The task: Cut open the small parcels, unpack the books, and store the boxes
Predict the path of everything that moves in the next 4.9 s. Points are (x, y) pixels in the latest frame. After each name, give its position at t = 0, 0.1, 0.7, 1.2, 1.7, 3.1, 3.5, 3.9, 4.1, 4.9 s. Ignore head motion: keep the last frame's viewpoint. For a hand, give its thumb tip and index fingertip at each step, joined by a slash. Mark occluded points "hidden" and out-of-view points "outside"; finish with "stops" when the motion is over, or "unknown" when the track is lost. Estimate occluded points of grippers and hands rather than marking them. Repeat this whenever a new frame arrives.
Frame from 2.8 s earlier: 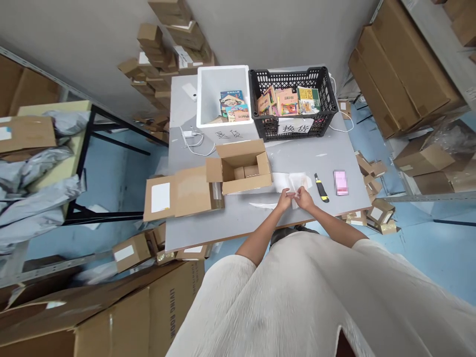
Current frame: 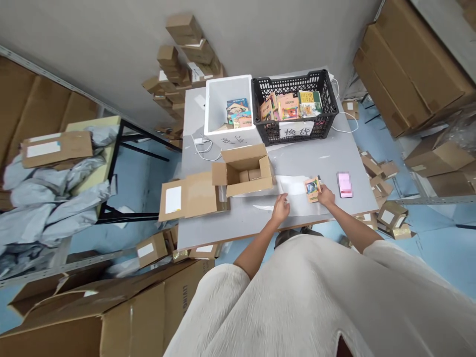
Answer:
small peach-colored picture book: (313, 188) (314, 189) (318, 188) (310, 185) (291, 165) (301, 191) (301, 187) (301, 186) (300, 180) (301, 185)
translucent white wrapping sheet: (299, 203) (302, 203) (300, 190) (304, 185) (288, 168) (251, 167) stops
left hand: (287, 204)/(289, 195) (295, 204)/(298, 194) (305, 204)/(307, 199) (304, 190)/(303, 185) (288, 173)/(289, 168) (299, 185)/(301, 187) (299, 185)/(294, 189) (296, 186)/(292, 187) (301, 185)/(299, 185) (296, 184)/(293, 184)
right hand: (319, 193)/(319, 189) (319, 194)/(319, 191) (325, 193)/(325, 190) (311, 189)/(312, 188) (294, 173)/(295, 168) (305, 186)/(302, 187) (305, 187)/(307, 184) (305, 188)/(307, 186) (301, 189)/(301, 185) (305, 187)/(306, 184)

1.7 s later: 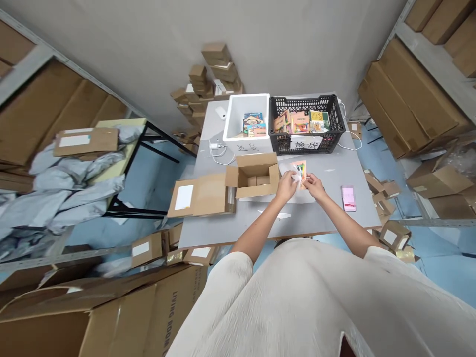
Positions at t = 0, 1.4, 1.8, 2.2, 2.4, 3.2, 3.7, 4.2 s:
small peach-colored picture book: (300, 174) (306, 198) (306, 196) (307, 195) (307, 189) (307, 193) (299, 184) (300, 165)
translucent white wrapping sheet: (295, 177) (260, 174) stops
left hand: (295, 181)/(297, 176) (305, 193)/(306, 196) (304, 193)/(300, 197) (302, 194)/(297, 195) (307, 193)/(305, 194) (302, 192)/(299, 193) (297, 182)/(296, 185) (297, 175)/(295, 172)
right hand: (302, 180)/(302, 177) (311, 195)/(307, 196) (310, 196)/(312, 193) (310, 197)/(312, 195) (307, 197)/(306, 194) (310, 195)/(311, 193) (306, 192)/(306, 188) (305, 176)/(308, 174)

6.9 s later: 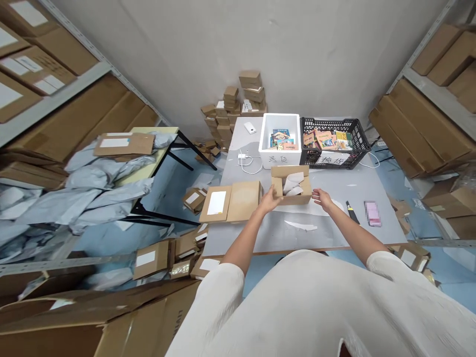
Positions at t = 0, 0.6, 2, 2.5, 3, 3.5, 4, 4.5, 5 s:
translucent white wrapping sheet: (293, 183) (294, 180) (189, 220) hidden hidden hidden hidden hidden hidden
open small cardboard box: (291, 185) (294, 185) (215, 207) (186, 248) stops
taped cardboard parcel: (244, 200) (244, 200) (244, 200) (244, 200) (244, 200) (246, 203) (261, 195) (300, 205) (318, 202)
left hand: (281, 199)/(274, 185) (279, 193)/(279, 194) (172, 271)/(160, 263) (155, 295)/(142, 290) (204, 241)/(202, 233) (240, 220)/(238, 212) (254, 214)/(254, 207) (291, 219)/(292, 213) (304, 217)/(307, 212)
right hand: (317, 189)/(312, 190) (313, 195)/(313, 194) (221, 224)/(222, 217) (186, 251)/(183, 247) (239, 219)/(237, 216) (259, 219)/(258, 213) (272, 210)/(272, 205) (308, 221)/(308, 216) (328, 220)/(326, 212)

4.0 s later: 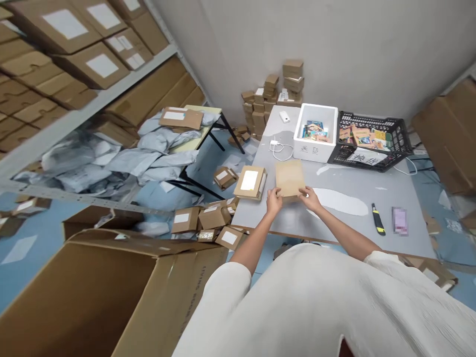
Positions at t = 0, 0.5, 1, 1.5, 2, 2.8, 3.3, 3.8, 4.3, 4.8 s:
taped cardboard parcel: (290, 179) (326, 195) (343, 196) (344, 194) (342, 194) (344, 201) (343, 201) (346, 197) stops
left hand: (280, 196)/(281, 189) (313, 207)/(315, 202) (326, 208)/(330, 204) (336, 211)/(337, 208) (335, 211)/(335, 208) (330, 203)/(330, 195) (329, 195)/(325, 187) (327, 191)/(322, 190) (327, 193)/(323, 188) (328, 192)/(323, 184)
right hand: (298, 195)/(298, 191) (330, 213)/(330, 207) (349, 216)/(348, 208) (346, 196)/(346, 189) (347, 189)/(348, 185) (358, 210)/(359, 203) (358, 199)/(361, 194) (367, 198)/(365, 200) (365, 200)/(364, 196) (365, 201)/(368, 192)

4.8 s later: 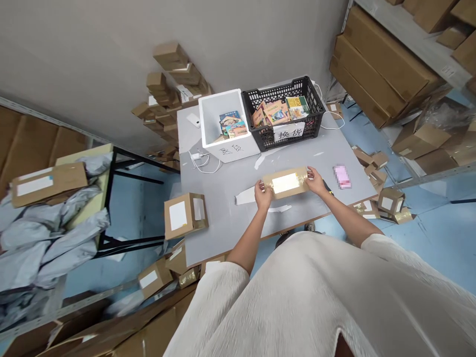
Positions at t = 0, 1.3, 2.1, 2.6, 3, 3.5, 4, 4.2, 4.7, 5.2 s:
taped cardboard parcel: (286, 183) (283, 183) (284, 182) (263, 184) (255, 184) (285, 175) (288, 174) (288, 173) (280, 173) (264, 181)
left hand: (268, 186)/(261, 179) (270, 187)/(256, 178) (270, 191)/(265, 183) (275, 187)/(265, 177) (248, 196)/(242, 184) (276, 186)/(272, 175) (298, 183)/(302, 173) (302, 185)/(303, 174) (300, 181)/(292, 170) (249, 191)/(245, 183)
right hand: (304, 178)/(306, 166) (301, 179)/(306, 165) (303, 182)/(302, 181) (278, 180)/(275, 176) (265, 188)/(268, 176) (296, 177)/(296, 167) (302, 174)/(303, 167) (304, 173)/(302, 169) (303, 174)/(297, 177) (281, 184)/(281, 181)

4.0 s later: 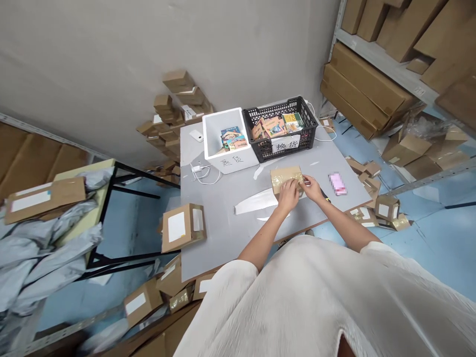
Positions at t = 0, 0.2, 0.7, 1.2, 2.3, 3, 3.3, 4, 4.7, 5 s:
taped cardboard parcel: (286, 181) (286, 181) (279, 182) (263, 189) (279, 190) stops
black and yellow utility knife: (326, 197) (326, 197) (326, 197) (326, 197) (317, 188) (318, 188) (322, 178) (276, 187) (271, 186) (272, 185)
left hand: (296, 190)/(300, 180) (299, 192)/(300, 182) (298, 188)/(290, 177) (249, 200)/(245, 191) (280, 199)/(277, 190) (281, 199)/(277, 191) (279, 199)/(276, 192) (275, 207)/(279, 196) stops
right hand: (299, 182)/(301, 176) (301, 181)/(299, 177) (301, 181)/(295, 185) (280, 192)/(280, 190) (318, 195)/(317, 191) (320, 197)/(320, 191) (320, 179)/(320, 179) (279, 189)/(278, 188) stops

